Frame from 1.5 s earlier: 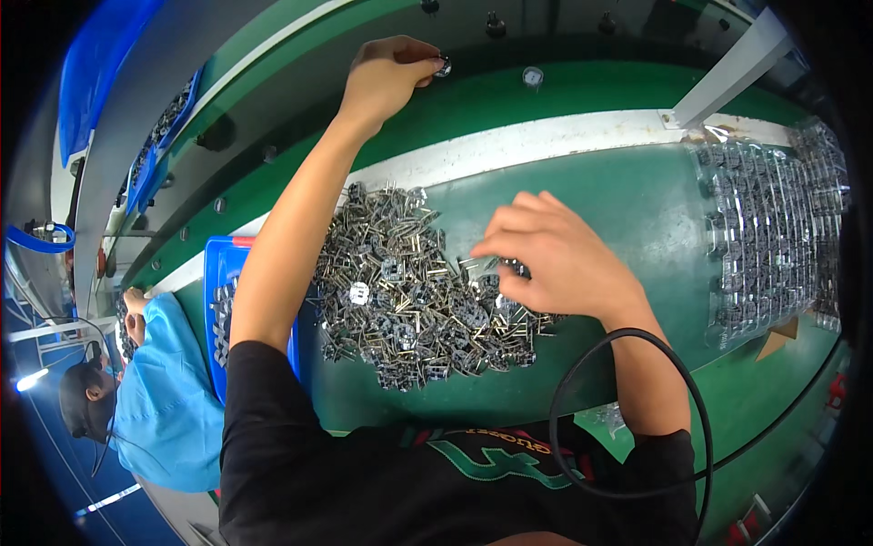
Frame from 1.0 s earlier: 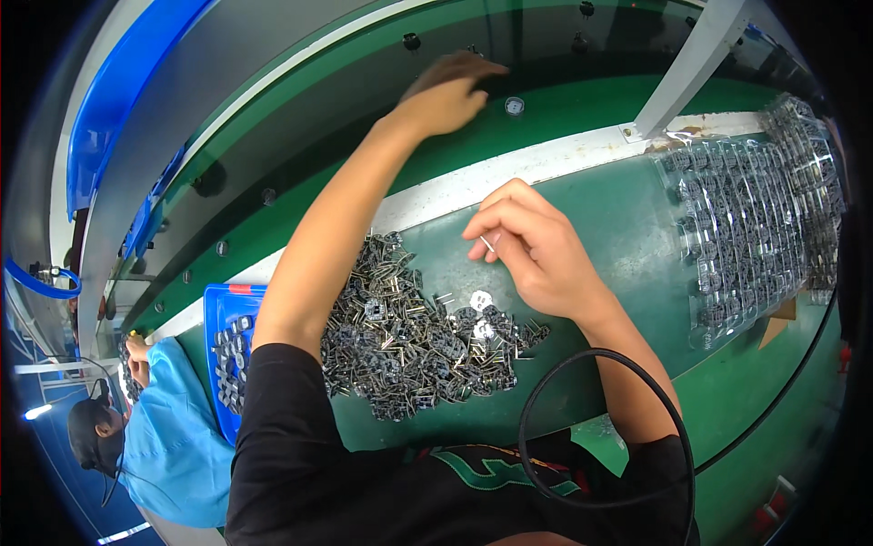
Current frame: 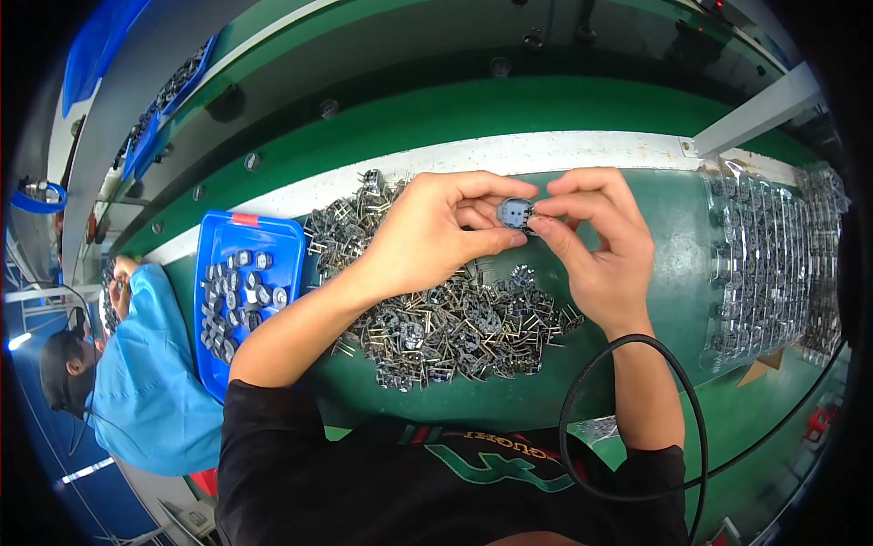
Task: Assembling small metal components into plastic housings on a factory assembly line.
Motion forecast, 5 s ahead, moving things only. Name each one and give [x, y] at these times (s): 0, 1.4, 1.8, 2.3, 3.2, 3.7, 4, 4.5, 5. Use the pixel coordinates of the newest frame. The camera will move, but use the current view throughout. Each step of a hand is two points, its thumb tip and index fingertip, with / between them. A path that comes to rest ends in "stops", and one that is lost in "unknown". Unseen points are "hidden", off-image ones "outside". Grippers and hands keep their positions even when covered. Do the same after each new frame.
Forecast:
round grey plastic housing: [513, 213] hidden [484, 36] hidden hidden hidden hidden hidden hidden
round grey plastic housing: [501, 66] [501, 66] [572, 67] [515, 226] [508, 233] [513, 225] [433, 58] [451, 38] [451, 38]
round grey plastic housing: [327, 108] [327, 108] [327, 108] [327, 108] [327, 108] [327, 108] [327, 108] [327, 108] [524, 143]
disc with metal pins: hidden [527, 237] [555, 198] [531, 224] [520, 234] [521, 216] hidden hidden hidden
disc with metal pins: hidden hidden hidden hidden hidden hidden hidden [514, 235] [533, 214]
left hand: [508, 242]/[524, 196] [498, 28]/[507, 13] [561, 87]/[570, 65] [510, 254]/[516, 208] [516, 256]/[528, 213] [511, 215]/[524, 191] [421, 57]/[421, 48] [481, 53]/[515, 41] [513, 163]/[523, 129]
right hand: [537, 221]/[541, 202] [532, 232]/[546, 230] [559, 196]/[566, 186] [540, 220]/[548, 207] [530, 229]/[532, 219] [538, 217]/[532, 182] [495, 272]/[473, 265] [526, 252]/[502, 245] [539, 214]/[543, 199]

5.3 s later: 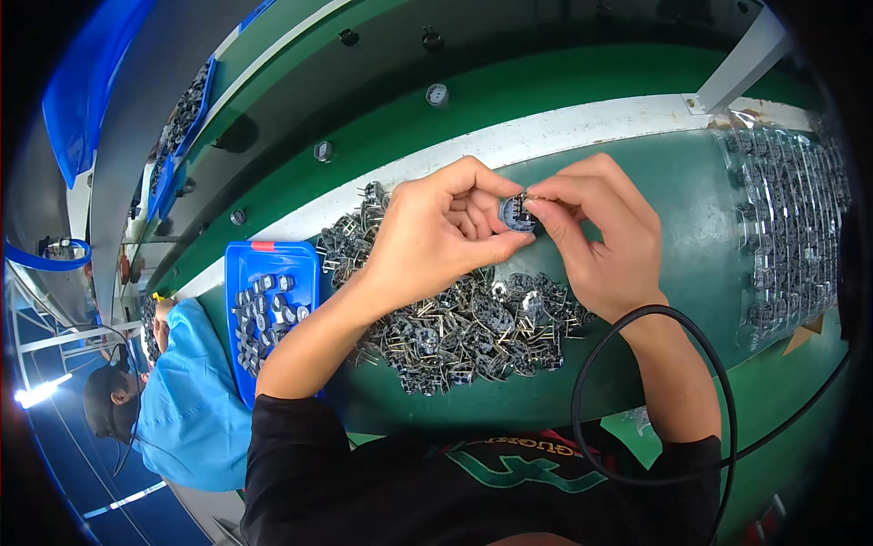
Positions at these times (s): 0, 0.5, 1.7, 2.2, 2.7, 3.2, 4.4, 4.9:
round grey plastic housing: [516, 213] [511, 198] [446, 41] [446, 41] [446, 41] hidden hidden hidden
round grey plastic housing: [436, 96] [436, 96] [506, 76] [473, 186] [449, 215] [443, 224] [418, 56] [455, 44]
round grey plastic housing: [323, 150] [323, 150] [323, 150] [323, 150] [323, 150] [323, 150] [323, 150] [529, 58]
disc with metal pins: hidden hidden hidden [571, 190] [555, 217] [543, 210] hidden hidden
left hand: [522, 240]/[512, 197] [519, 212]/[518, 182] [497, 96]/[514, 68] [497, 207]/[496, 160] [508, 224]/[513, 175] [510, 239]/[516, 186] [423, 56]/[418, 48] [527, 74]/[504, 55]
right hand: [536, 202]/[540, 190] [533, 199]/[524, 176] [522, 213]/[510, 202] [543, 200]/[542, 176] [532, 223]/[535, 199] [549, 200]/[540, 169] [539, 214]/[520, 200] [538, 193]/[543, 183]

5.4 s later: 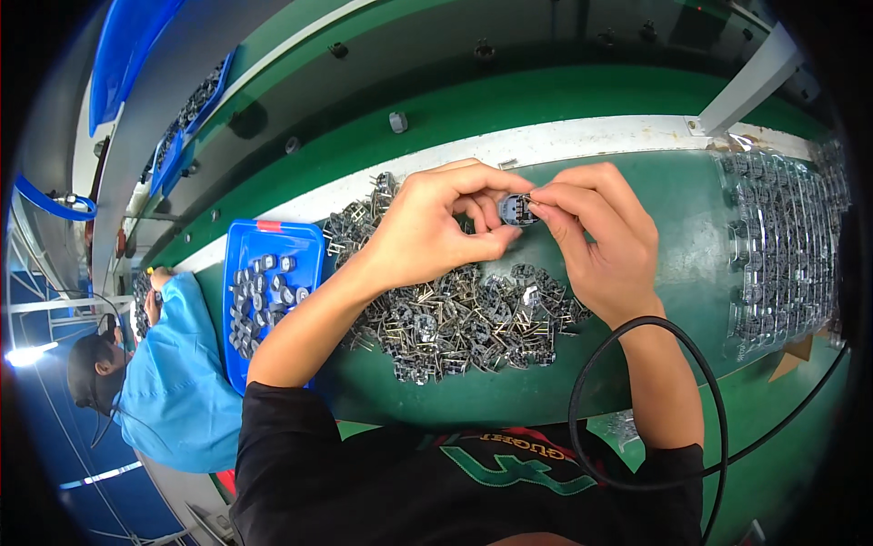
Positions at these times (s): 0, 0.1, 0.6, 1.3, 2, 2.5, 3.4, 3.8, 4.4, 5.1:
round grey plastic housing: [514, 209] [507, 213] [477, 188] [480, 107] [480, 61] [480, 61] [480, 61] [480, 61] [480, 61] hidden
round grey plastic housing: [397, 121] [397, 121] [397, 121] [397, 121] [477, 181] [475, 202] [454, 193] [465, 179] [412, 54] [412, 54]
round grey plastic housing: [292, 145] [292, 145] [292, 145] [292, 145] [292, 145] [292, 145] [292, 145] [292, 145] [292, 145] [466, 155]
disc with metal pins: [525, 207] [522, 213] [494, 184] hidden hidden hidden hidden hidden hidden hidden
disc with metal pins: hidden hidden hidden hidden [537, 197] [523, 213] [503, 214] [484, 191] hidden hidden
left hand: [511, 232]/[527, 188] [512, 238]/[529, 194] [480, 180]/[491, 157] [463, 107]/[456, 87] [482, 189]/[487, 165] [489, 224]/[507, 187] [496, 237]/[502, 199] [468, 189]/[479, 159] [428, 67]/[423, 52] [457, 163]/[479, 120]
right hand: [540, 205]/[543, 194] [536, 210]/[537, 200] [521, 216]/[508, 194] [501, 234]/[484, 217] [538, 198]/[538, 179] [528, 210]/[533, 193] [512, 221]/[510, 205] [526, 259]/[502, 218] [540, 266]/[523, 251] [540, 221]/[538, 196]

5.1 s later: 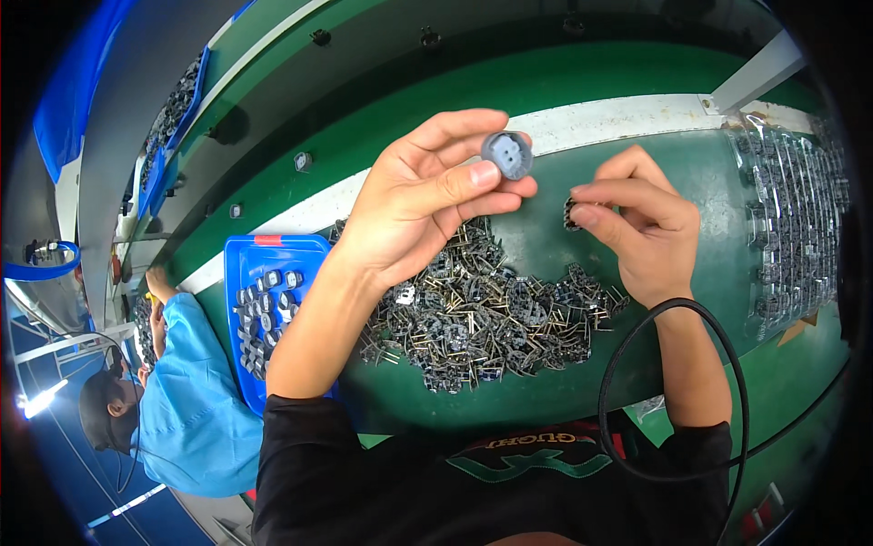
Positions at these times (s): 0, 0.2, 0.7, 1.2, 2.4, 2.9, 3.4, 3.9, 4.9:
round grey plastic housing: [506, 156] [522, 167] [510, 171] [540, 183] hidden [441, 75] [439, 49] stops
round grey plastic housing: [303, 161] [303, 161] [303, 161] [303, 161] [303, 161] [303, 161] [449, 93] [516, 155] [539, 224]
disc with metal pins: [570, 213] [583, 203] [572, 178] [571, 192] hidden [426, 68] hidden hidden hidden
disc with metal pins: hidden hidden hidden hidden hidden hidden hidden [579, 227] [545, 224]
left hand: [485, 161]/[503, 109] [510, 184]/[524, 132] [514, 181]/[536, 158] [530, 220]/[546, 164] [526, 225]/[537, 187] [416, 65]/[417, 58] [443, 94]/[443, 76] [493, 166]/[503, 119] [538, 255]/[550, 199]
right hand: [574, 218]/[574, 192] [586, 205]/[582, 179] [590, 204]/[585, 189] [581, 210]/[591, 179] [549, 231]/[532, 176] [592, 277]/[584, 258] [581, 234]/[567, 219] [572, 223]/[578, 199] [554, 224]/[564, 219]

